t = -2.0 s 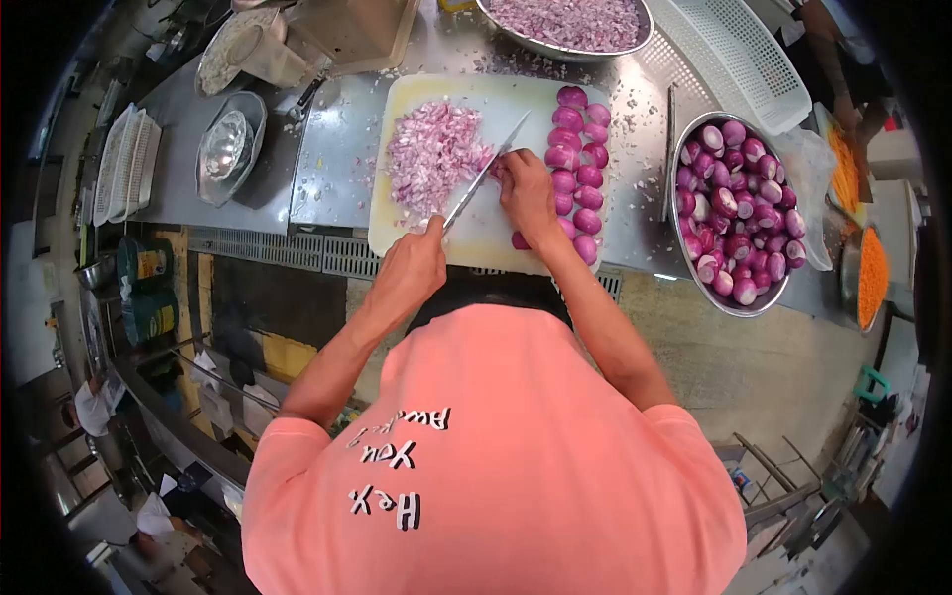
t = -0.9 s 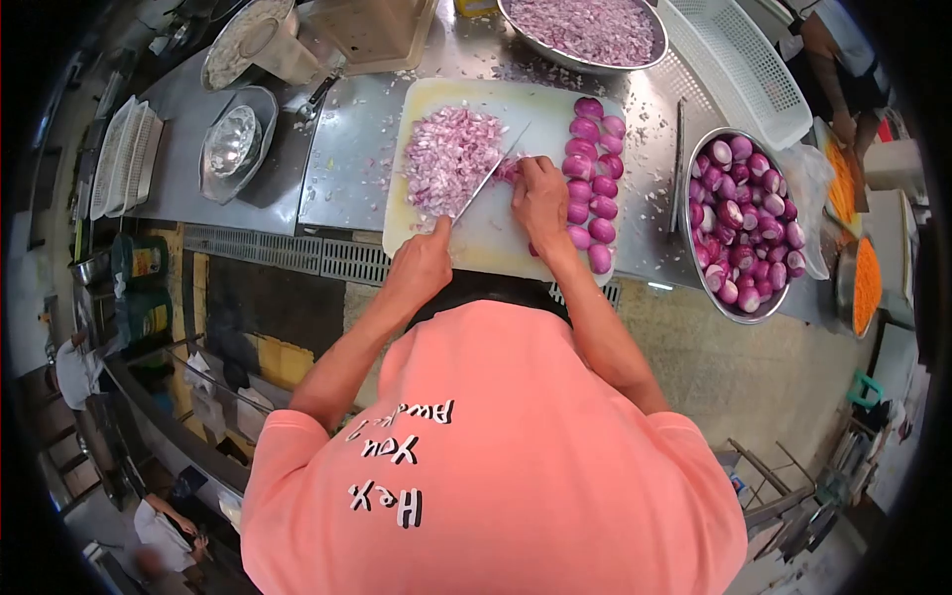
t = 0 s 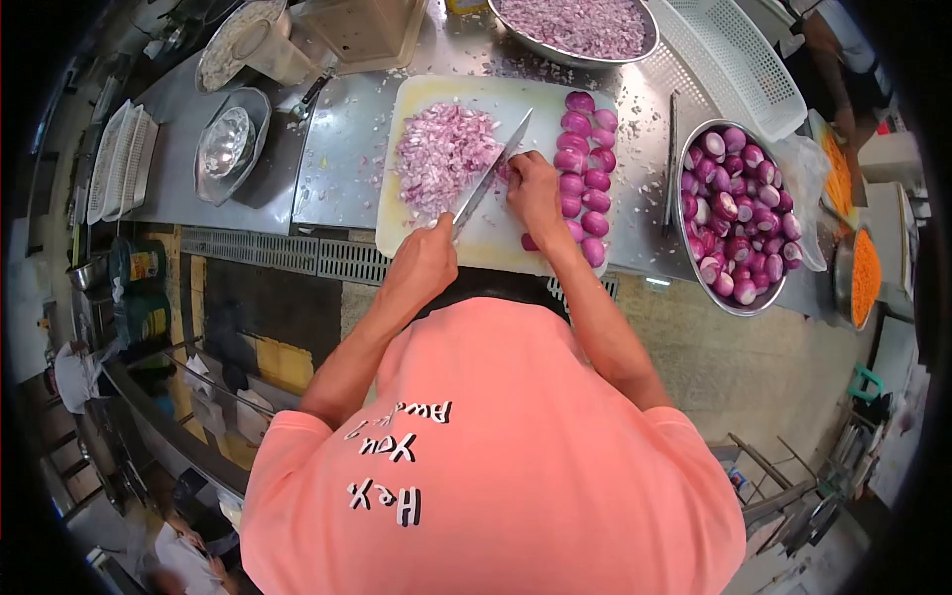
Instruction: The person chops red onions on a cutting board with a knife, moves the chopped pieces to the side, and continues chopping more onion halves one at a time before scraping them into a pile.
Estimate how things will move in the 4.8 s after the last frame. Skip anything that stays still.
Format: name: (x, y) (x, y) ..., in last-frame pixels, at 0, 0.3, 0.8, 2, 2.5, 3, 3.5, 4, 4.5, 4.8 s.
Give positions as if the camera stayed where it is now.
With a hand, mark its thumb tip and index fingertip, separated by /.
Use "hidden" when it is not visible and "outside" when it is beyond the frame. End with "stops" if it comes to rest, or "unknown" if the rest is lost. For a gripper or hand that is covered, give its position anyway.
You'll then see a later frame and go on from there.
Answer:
kitchen knife: (492, 173) (495, 175) (485, 173) (500, 183) (504, 184) (507, 186) (480, 181) (479, 166) (480, 183) (484, 183)
red onion half: (504, 171) (506, 174) (502, 174) (513, 177) (517, 179) (523, 181) hidden hidden hidden hidden
red onion half: (530, 241) (530, 241) (530, 241) (530, 241) (530, 241) (530, 241) (531, 240) (488, 181) stops
left hand: (447, 242)/(448, 222) (447, 247)/(446, 234) (441, 251)/(440, 229) (448, 255)/(448, 243) (451, 251)/(451, 233) (453, 250)/(455, 234) (439, 234)/(441, 217) (433, 240)/(432, 225) stops
right hand: (518, 170)/(513, 164) (517, 168)/(513, 160) (515, 175)/(509, 164) (520, 177)/(517, 170) (523, 176)/(520, 171) (529, 184)/(527, 177) (545, 247)/(539, 236) (499, 182)/(496, 173) stops

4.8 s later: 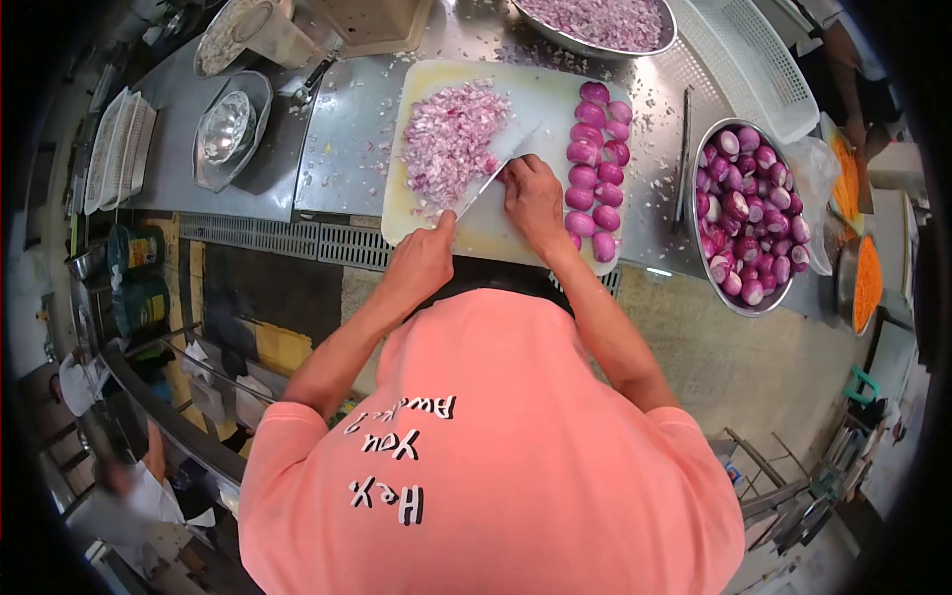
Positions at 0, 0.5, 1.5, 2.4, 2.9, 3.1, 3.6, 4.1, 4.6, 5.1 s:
kitchen knife: (497, 173) (500, 173) (498, 170) (494, 175) (515, 140) (523, 137) (470, 143) (490, 159) (496, 159) (499, 165)
red onion half: hidden hidden hidden hidden (566, 241) (568, 239) (508, 185) (498, 166) stops
left hand: (442, 239)/(444, 222) (442, 242)/(444, 228) (450, 240)/(449, 215) (449, 240)/(449, 216) (472, 202)/(472, 180) (484, 197)/(481, 180) (437, 209)/(433, 188) (444, 230)/(445, 200) (444, 231)/(447, 206) (442, 238)/(446, 218)
right hand: (511, 175)/(508, 167) (516, 173)/(514, 170) (519, 173)/(514, 167) (518, 175)/(514, 170) (574, 202)/(571, 194) (587, 237)/(588, 229) (517, 191)/(517, 183) (515, 165)/(508, 156) (512, 167)/(510, 160) (514, 173)/(512, 164)

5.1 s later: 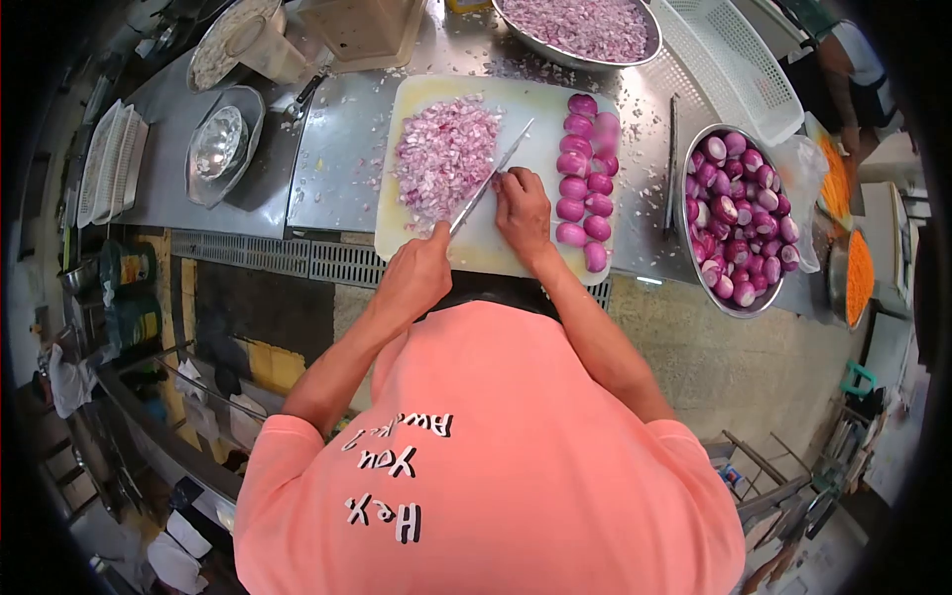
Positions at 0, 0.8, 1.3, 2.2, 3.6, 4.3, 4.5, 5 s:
red onion half: (494, 183) (497, 180) (498, 182) (504, 181) (506, 186) (505, 193) (508, 190) (515, 196)
left hand: (436, 252)/(440, 232) (438, 258)/(442, 242) (435, 253)/(439, 236) (439, 251)/(440, 238) (447, 249)/(447, 241) (457, 242)/(453, 243) stops
right hand: (506, 186)/(504, 178) (505, 185)/(507, 180) (507, 182)/(503, 175) (510, 179)/(506, 172) (515, 186)/(510, 182) (519, 190)/(513, 184) (517, 188)/(513, 184) (520, 194)/(518, 190)

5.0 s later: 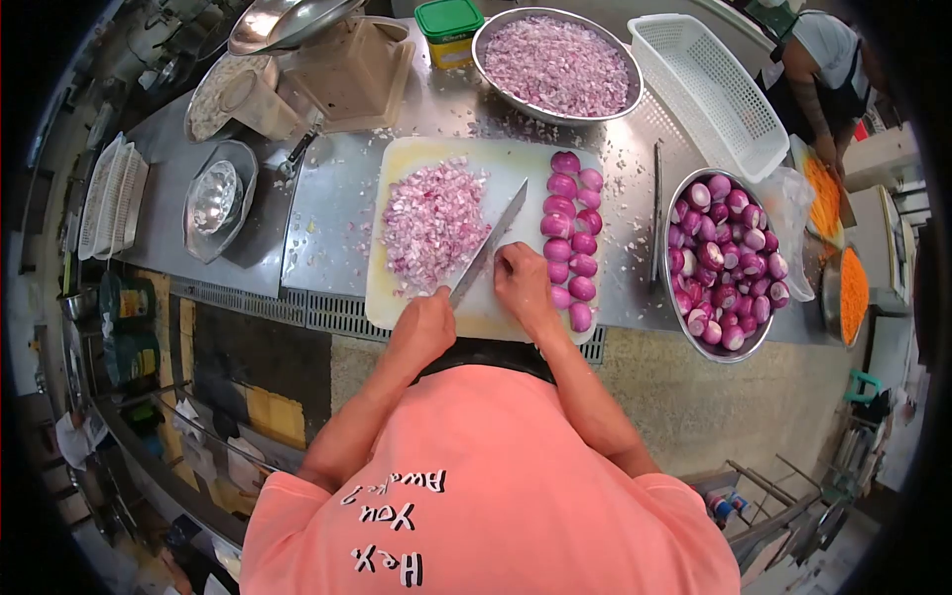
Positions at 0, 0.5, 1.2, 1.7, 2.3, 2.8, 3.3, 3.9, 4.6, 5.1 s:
kitchen knife: (488, 244) (480, 268) (452, 244) (466, 238) (474, 250) (478, 252) (480, 253) (479, 270) (480, 247) (491, 247)
red onion half: (559, 296) (559, 296) (554, 295) (490, 264) (480, 257) (485, 256) stops
left hand: (444, 303)/(440, 303) (434, 329)/(430, 320) (422, 308)/(413, 294) (428, 304)/(424, 281) (427, 318)/(429, 286) (430, 322)/(432, 292) (432, 320)/(433, 296) (435, 326)/(436, 309) (432, 320)/(431, 293) (441, 320)/(440, 301)
right hand: (504, 259)/(502, 256) (561, 321)/(562, 303) (573, 308)/(570, 289) (498, 269)/(498, 260) (490, 257)/(484, 246) (493, 258)/(490, 250) stops

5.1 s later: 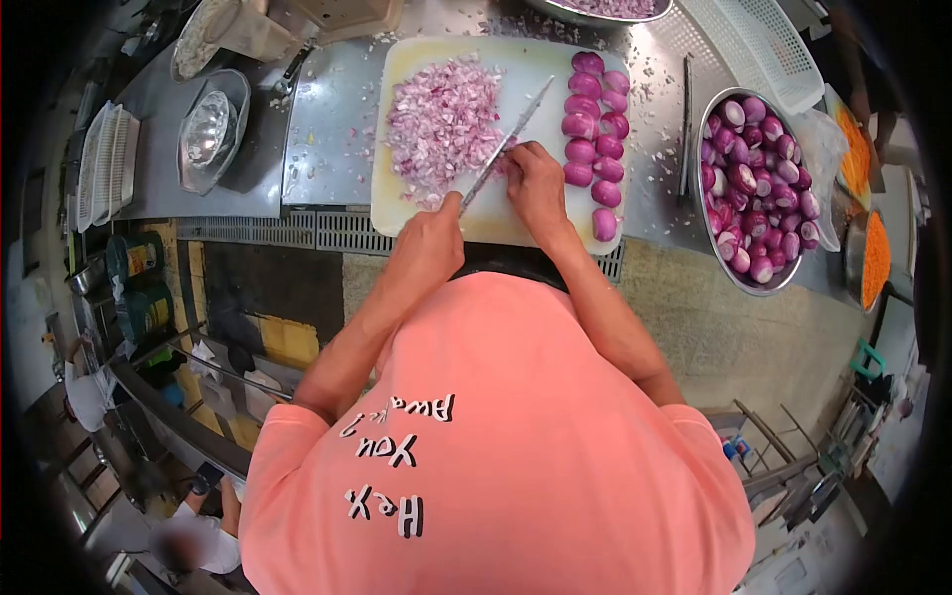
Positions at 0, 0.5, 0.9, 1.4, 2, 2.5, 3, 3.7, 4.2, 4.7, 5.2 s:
kitchen knife: (507, 143) (495, 141) (506, 136) (491, 140) (516, 131) (502, 165) (490, 137) (495, 153) stops
red onion half: (579, 174) (579, 174) (579, 174) (579, 174) (579, 174) (575, 173) (499, 154) (502, 156) stops
left hand: (452, 222)/(451, 202) (447, 217)/(446, 193) (457, 207)/(457, 186) (452, 213)/(448, 194) (477, 203)/(475, 189) (457, 222)/(456, 201) (449, 217)/(447, 191) (445, 232)/(442, 203) (444, 239)/(444, 216) (453, 234)/(453, 216) (448, 231)/(450, 204)
right hand: (513, 161)/(509, 154) (507, 155)/(505, 149) (512, 157)/(507, 151) (509, 158)/(503, 150) (522, 167)/(516, 159) (584, 179)/(581, 168) (511, 151)/(508, 142) (515, 156)/(510, 144) (517, 161)/(515, 155) stops

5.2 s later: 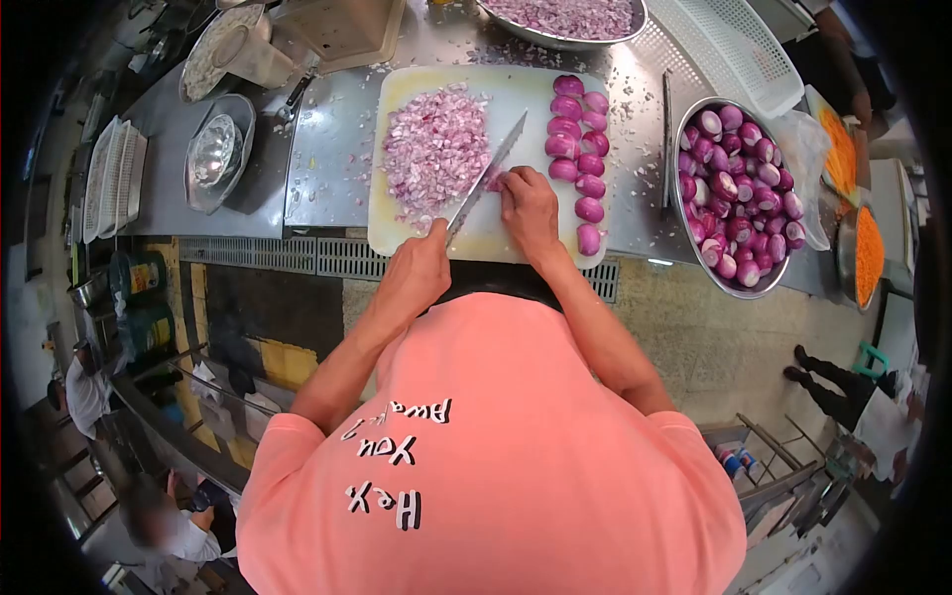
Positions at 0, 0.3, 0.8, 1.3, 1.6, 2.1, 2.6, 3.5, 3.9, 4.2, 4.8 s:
kitchen knife: (486, 177) (492, 173) (501, 166) (493, 152) (498, 146) (508, 140) (518, 133) (488, 149) (496, 141) (500, 138) (509, 139)
red onion half: (564, 170) (564, 170) (564, 170) (564, 170) (564, 170) (564, 170) (561, 169) (493, 180) (493, 180) (494, 182) (501, 183)
left hand: (439, 248)/(441, 223) (436, 247)/(437, 235) (458, 237)/(457, 222) (455, 224)/(455, 207) (466, 212)/(462, 199) (483, 204)/(478, 191) (501, 194)/(492, 176) (467, 217)/(459, 204) (475, 205)/(468, 195) (475, 205)/(466, 197) (475, 212)/(472, 202)
right hand: (509, 183)/(506, 179) (505, 177)/(499, 171) (509, 181)/(504, 178) (501, 188)/(496, 180) (502, 188)/(498, 181) (511, 191)/(504, 186) (573, 169)/(568, 159) (504, 178)/(499, 168) stops

